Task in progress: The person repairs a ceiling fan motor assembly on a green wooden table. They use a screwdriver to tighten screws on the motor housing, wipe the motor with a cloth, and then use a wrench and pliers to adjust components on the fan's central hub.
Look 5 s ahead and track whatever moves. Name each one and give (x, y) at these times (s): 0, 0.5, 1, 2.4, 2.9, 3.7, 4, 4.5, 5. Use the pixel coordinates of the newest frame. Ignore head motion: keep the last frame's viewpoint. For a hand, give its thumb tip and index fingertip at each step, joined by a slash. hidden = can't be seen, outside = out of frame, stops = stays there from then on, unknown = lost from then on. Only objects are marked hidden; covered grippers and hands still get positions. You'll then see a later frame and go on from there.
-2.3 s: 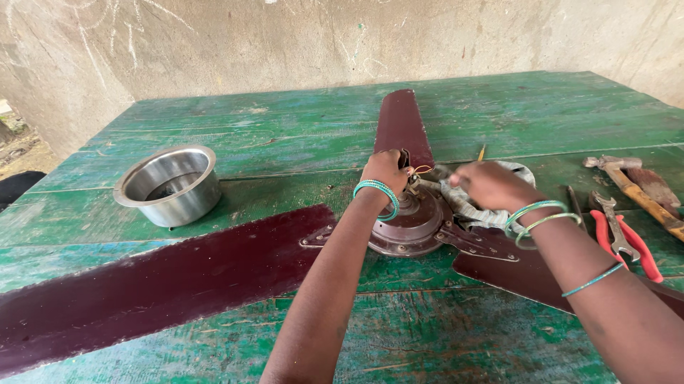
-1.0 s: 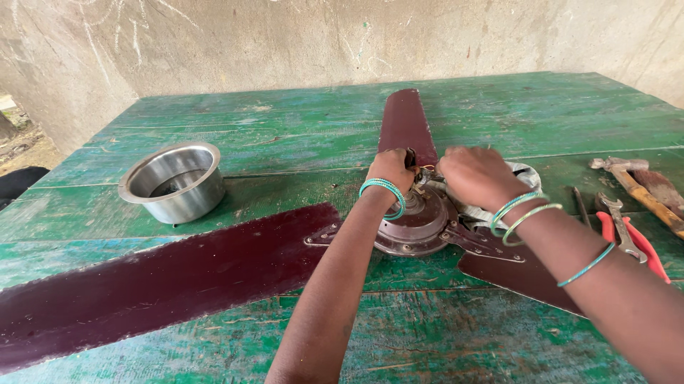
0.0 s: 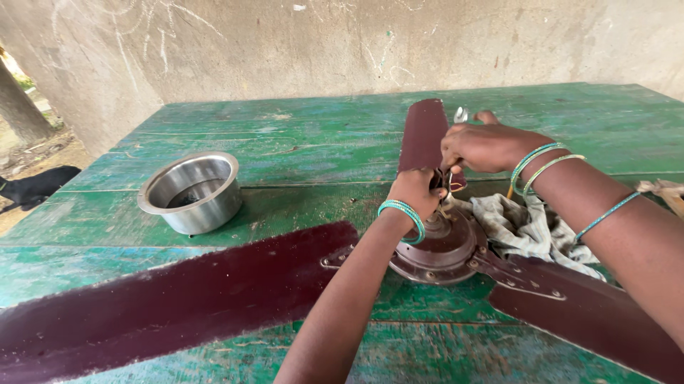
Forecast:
small steel wrench: (452, 149) (467, 155) (466, 157) (455, 163) (508, 159) outside hidden hidden hidden
right hand: (458, 167)/(454, 173) (466, 172)/(454, 172) (464, 179)/(453, 176) (456, 172)/(452, 169) (505, 164)/(503, 160) outside outside outside (670, 285)/outside

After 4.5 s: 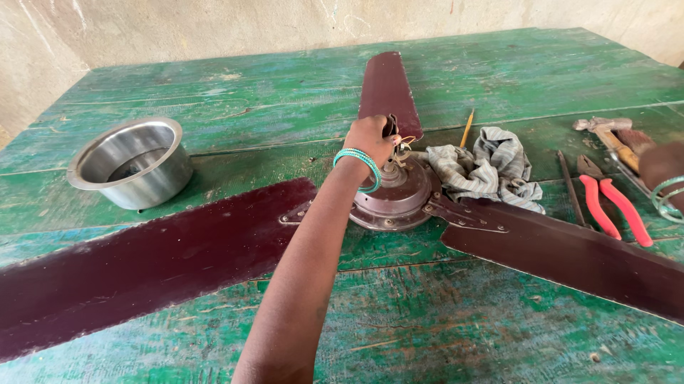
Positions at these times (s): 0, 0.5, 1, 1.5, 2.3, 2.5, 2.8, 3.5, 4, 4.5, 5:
large steel open-ended wrench: (635, 179) (623, 179) (609, 179) stops
red-handled pliers: (606, 196) (608, 195) (535, 111) (483, 157) (475, 176) (480, 179) (483, 167) (491, 171) stops
right hand: (614, 183)/(659, 184) (591, 212)/(616, 209) (547, 103)/(536, 120) (497, 183)/(481, 172) (481, 181)/(481, 187) (476, 202)/(476, 193) (482, 191)/(479, 178) (439, 149)/(435, 139) (403, 152)/(399, 144) (402, 147)/(402, 136) (403, 141)/(403, 130)

